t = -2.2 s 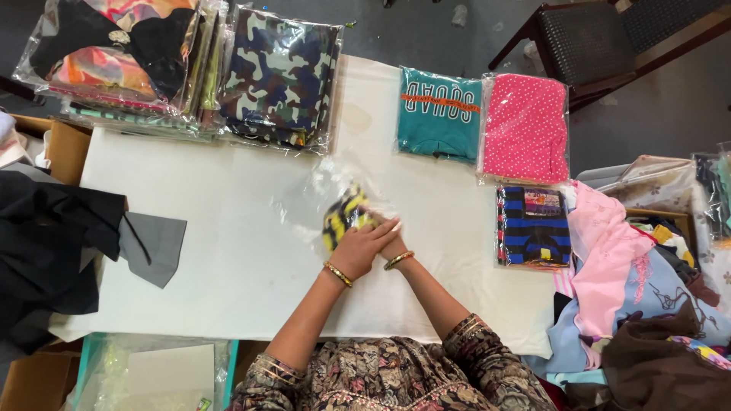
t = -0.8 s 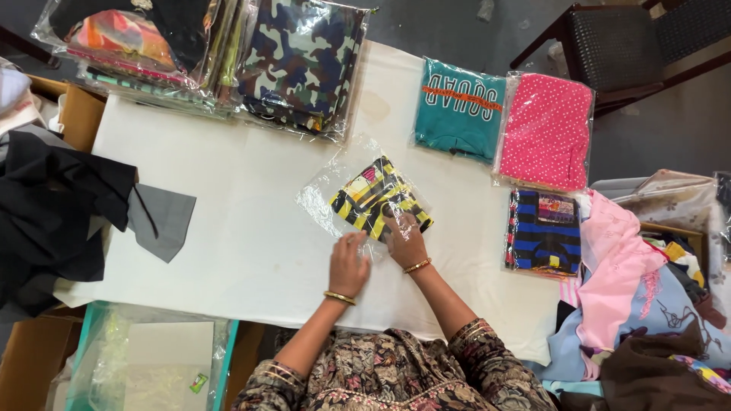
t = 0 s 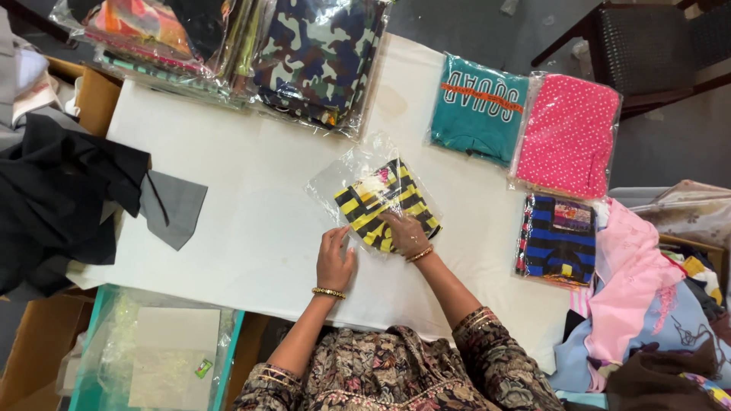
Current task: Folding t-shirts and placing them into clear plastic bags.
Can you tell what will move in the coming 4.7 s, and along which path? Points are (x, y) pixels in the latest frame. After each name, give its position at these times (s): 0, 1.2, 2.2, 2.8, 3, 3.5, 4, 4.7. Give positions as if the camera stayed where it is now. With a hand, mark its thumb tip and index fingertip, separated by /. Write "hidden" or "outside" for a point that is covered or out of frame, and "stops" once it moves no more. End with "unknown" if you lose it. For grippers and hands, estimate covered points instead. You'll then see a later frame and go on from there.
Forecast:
yellow and black striped t-shirt: (386, 205) (371, 190) (362, 183) (357, 185) (355, 188) (356, 193) (354, 197) (352, 200)
clear plastic bag: (375, 196) (370, 191) (367, 188) (363, 193) (361, 195) (357, 200) stops
left hand: (351, 251)/(348, 226) (356, 258)/(347, 235) (352, 257)/(343, 234) (353, 243)/(351, 248) (359, 252)/(357, 255) (326, 247)/(327, 248) (316, 251)/(317, 247) (323, 247)/(319, 257)
right hand: (391, 224)/(380, 213) (338, 215)/(328, 187) (348, 219)/(346, 185) (446, 221)/(440, 215) (426, 198)/(434, 186) (418, 226)/(418, 214) (414, 224)/(416, 216) (405, 229)/(411, 224)

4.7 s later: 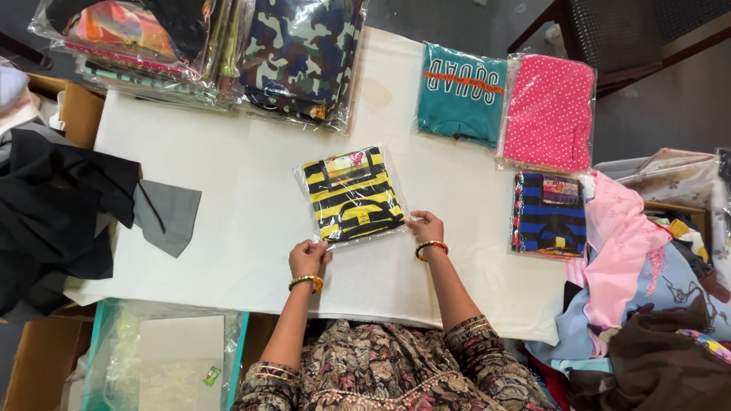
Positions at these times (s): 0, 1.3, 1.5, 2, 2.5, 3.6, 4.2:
left hand: (327, 244)/(324, 254) (356, 203)/(353, 177) (358, 202)/(353, 177) (376, 184)/(375, 161) (315, 221)/(301, 209) (323, 236)/(319, 251) (326, 247)/(320, 262)
right hand: (406, 220)/(412, 215) (357, 227)/(361, 197) (358, 226)/(361, 197) (360, 228)/(365, 200) (414, 215)/(419, 203) (402, 220)/(410, 229) (406, 227)/(414, 237)

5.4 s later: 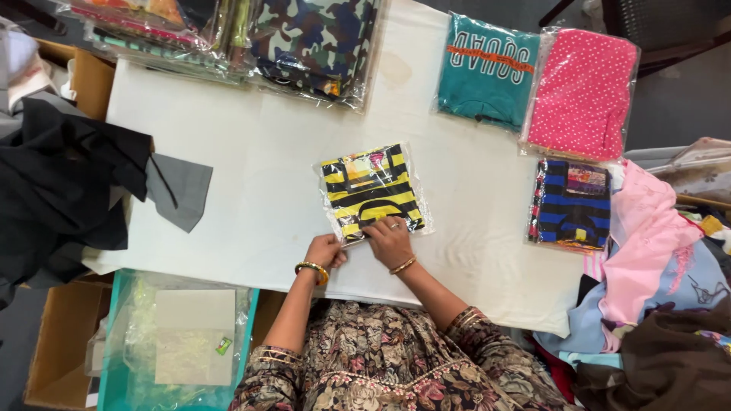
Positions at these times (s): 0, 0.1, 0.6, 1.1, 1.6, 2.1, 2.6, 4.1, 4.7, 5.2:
yellow and black striped t-shirt: (371, 193) (373, 192) (370, 191) (369, 189) (366, 192) (367, 190) (367, 179) (390, 193) (386, 194) (467, 210)
clear plastic bag: (372, 194) (373, 193) (370, 193) (370, 191) (367, 193) (368, 191) (367, 179) (391, 193) (386, 194) (467, 210)
left hand: (342, 243)/(343, 247) (344, 251)/(341, 254) (342, 247)/(344, 243) (355, 249)/(355, 246) (326, 238)/(331, 239) (331, 239)/(337, 242) (326, 216)/(327, 220) (353, 215)/(343, 211) (349, 218)/(341, 210) (430, 223)/(425, 201)
right hand: (369, 236)/(363, 223) (370, 234)/(369, 228) (370, 232)/(371, 230) (370, 229)/(370, 226) (422, 212)/(431, 205) (418, 226)/(424, 228) (424, 205)/(427, 214) (432, 220)/(433, 227) (419, 229)/(425, 228) (512, 228)/(514, 225)

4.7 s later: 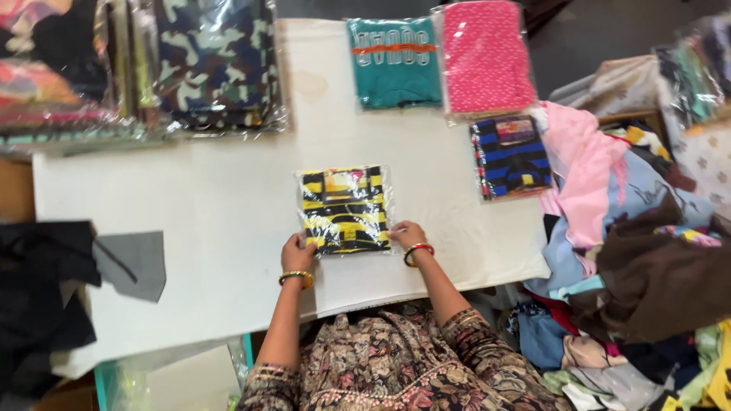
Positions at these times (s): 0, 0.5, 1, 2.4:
yellow and black striped t-shirt: (345, 210) (421, 202) (491, 172) (497, 165)
clear plastic bag: (345, 210) (421, 202) (491, 172) (497, 165)
left hand: (315, 243)/(306, 238) (390, 225)/(379, 206) (463, 202)/(453, 188) (494, 176)/(496, 149)
right hand: (387, 234)/(393, 230) (466, 207)/(467, 203) (538, 189)/(540, 186) (491, 182)/(503, 157)

